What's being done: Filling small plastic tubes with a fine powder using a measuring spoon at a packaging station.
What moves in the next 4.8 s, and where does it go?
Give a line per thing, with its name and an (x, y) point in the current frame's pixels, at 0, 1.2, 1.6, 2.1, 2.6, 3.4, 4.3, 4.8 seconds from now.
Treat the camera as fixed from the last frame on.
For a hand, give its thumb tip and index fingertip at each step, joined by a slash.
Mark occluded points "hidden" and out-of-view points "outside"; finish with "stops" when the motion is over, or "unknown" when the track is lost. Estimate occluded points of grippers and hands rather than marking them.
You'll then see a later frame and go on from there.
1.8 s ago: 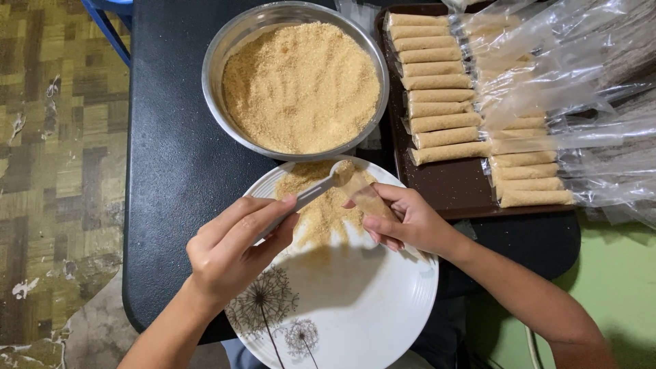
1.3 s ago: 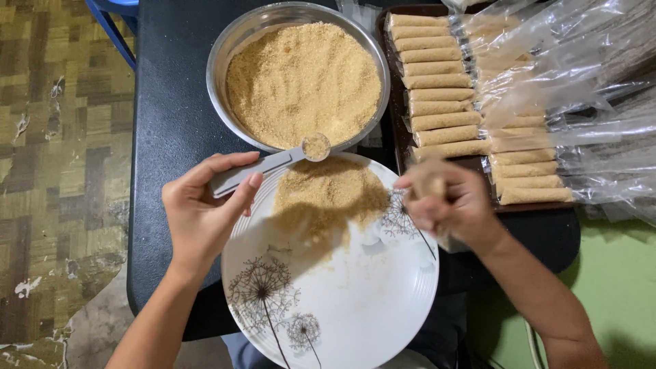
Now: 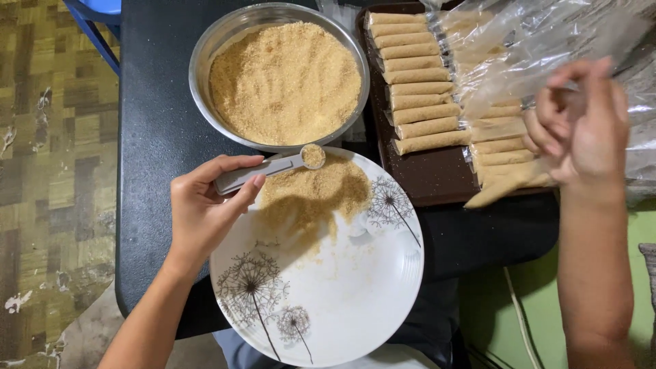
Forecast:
gray measuring spoon: (272, 168) (270, 166) (268, 169) (286, 205) (279, 212) (330, 199) (299, 208) (303, 204)
empty clear plastic tube: hidden hidden hidden hidden hidden hidden (376, 131) (438, 119)
left hand: (263, 178)/(262, 162) (264, 178)/(265, 162) (264, 179)/(264, 164) (279, 209)/(286, 197) (279, 214)/(286, 199) (300, 213)/(305, 200) (279, 224)/(291, 206) (274, 202)/(270, 194)
right hand: (604, 60)/(550, 85) (445, 167)/(436, 150) (455, 163)/(454, 123) (409, 175)/(412, 165) (357, 137)/(367, 137) (378, 132)/(372, 132) (388, 150)/(385, 109) (486, 70)/(471, 84)

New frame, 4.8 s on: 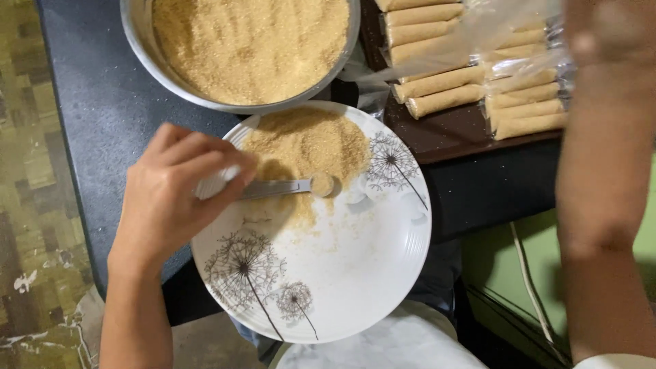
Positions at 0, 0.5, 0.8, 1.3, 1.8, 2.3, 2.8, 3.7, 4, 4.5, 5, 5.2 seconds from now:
empty clear plastic tube: (451, 49) (530, 233) (428, 209) (380, 186) (382, 192) (389, 176) (388, 198) (383, 162) (385, 162) (384, 163) (384, 178) (380, 170)
left hand: (253, 172)/(247, 164) (441, 244)/(436, 196) (401, 161)/(395, 174) (345, 161)/(348, 172) (347, 170)/(348, 178) (340, 153)/(323, 157) (359, 230)/(352, 142) (304, 125)/(293, 115) (295, 125)/(296, 124) (300, 133)/(305, 123) (320, 148)/(318, 148) (315, 135)/(309, 146)
right hand: outside (487, 183)/(454, 66) (391, 134)/(371, 38) (362, 103)/(371, 74) outside (343, 169)/(342, 145) (343, 185)/(349, 172) (365, 160)/(353, 164) (362, 175)/(353, 160) (362, 169)/(339, 163) (360, 170)/(352, 197) (357, 167)/(354, 191)

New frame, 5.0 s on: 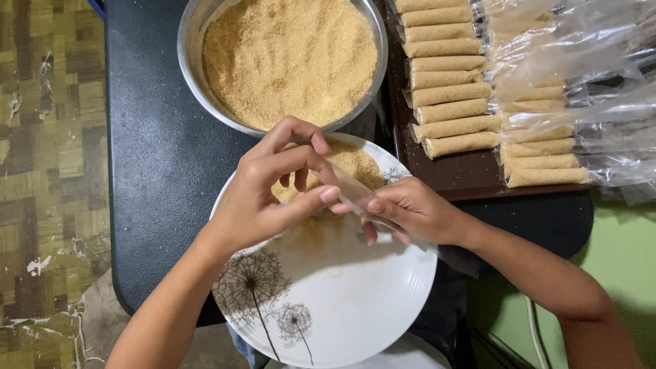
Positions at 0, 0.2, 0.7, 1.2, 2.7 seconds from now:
gray measuring spoon: (304, 211) (304, 211) (304, 211) (304, 211) (231, 219)
empty clear plastic tube: (392, 220) (389, 212) (393, 216) (400, 211) (424, 204)
left hand: (336, 189)/(334, 187) (332, 176)/(326, 183) (335, 189)/(337, 183) (332, 190)/(323, 166) (224, 250)/(218, 227)
right hand: (370, 208)/(361, 231) (368, 204)/(363, 225) (385, 195)/(346, 199) (369, 200)/(350, 176) (374, 190)/(367, 161)

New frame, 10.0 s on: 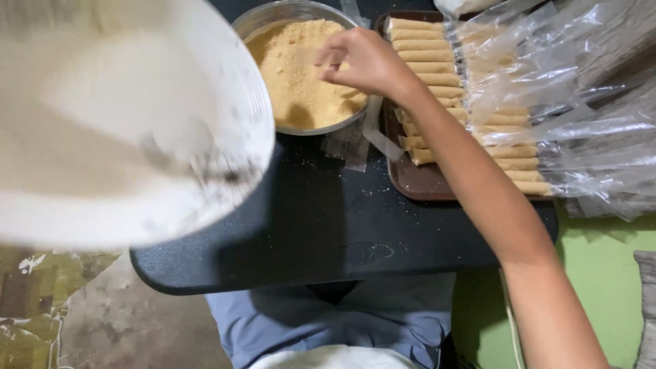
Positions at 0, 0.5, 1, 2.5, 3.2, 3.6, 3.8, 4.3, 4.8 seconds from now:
gray measuring spoon: hidden (99, 245) (189, 234) (228, 78) (300, 141) (324, 121) (309, 112) (318, 126) (330, 124)
empty clear plastic tube: (371, 115) (380, 114) (436, 112) (391, 198) (373, 182) (380, 180) (378, 175) (377, 175) (376, 170)
white plate with dandelion pattern: hidden (249, 291) (311, 239) (323, 239) stops
right hand: (324, 74)/(322, 66) (342, 43)/(336, 87) (421, 52)/(387, 81) (354, 182)/(340, 170) (359, 156)/(353, 149) (357, 164)/(359, 161) (363, 154)/(361, 164) (368, 151)/(356, 175) (359, 162)/(342, 163)

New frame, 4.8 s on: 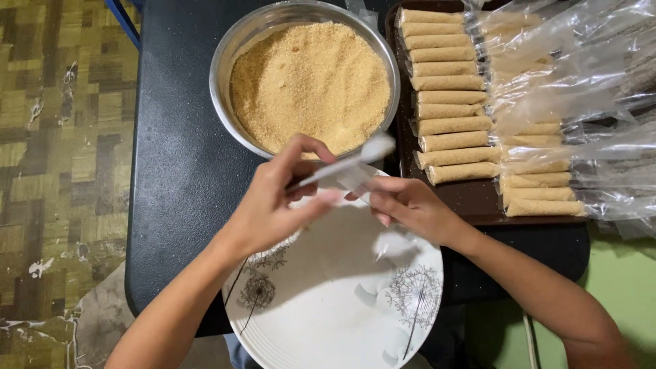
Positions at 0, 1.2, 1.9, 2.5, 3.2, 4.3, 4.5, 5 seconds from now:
gray measuring spoon: (336, 167) (235, 56) (267, 119) (295, 107) (312, 70) (297, 112) (294, 111) (329, 72)
empty clear plastic tube: (390, 210) (402, 237) (397, 240) (403, 232) (405, 223) stops
left hand: (337, 191)/(337, 162) (237, 60)/(237, 55) (257, 114)/(260, 116) (290, 97)/(280, 111) (309, 64)/(304, 73) (295, 114)/(299, 111) (283, 109)/(291, 105) (330, 73)/(331, 74)
right hand: (370, 195)/(350, 191) (384, 201)/(366, 220) (375, 212)/(359, 204) (371, 204)/(357, 206) (378, 185)/(358, 160) (375, 191)/(358, 161) stops

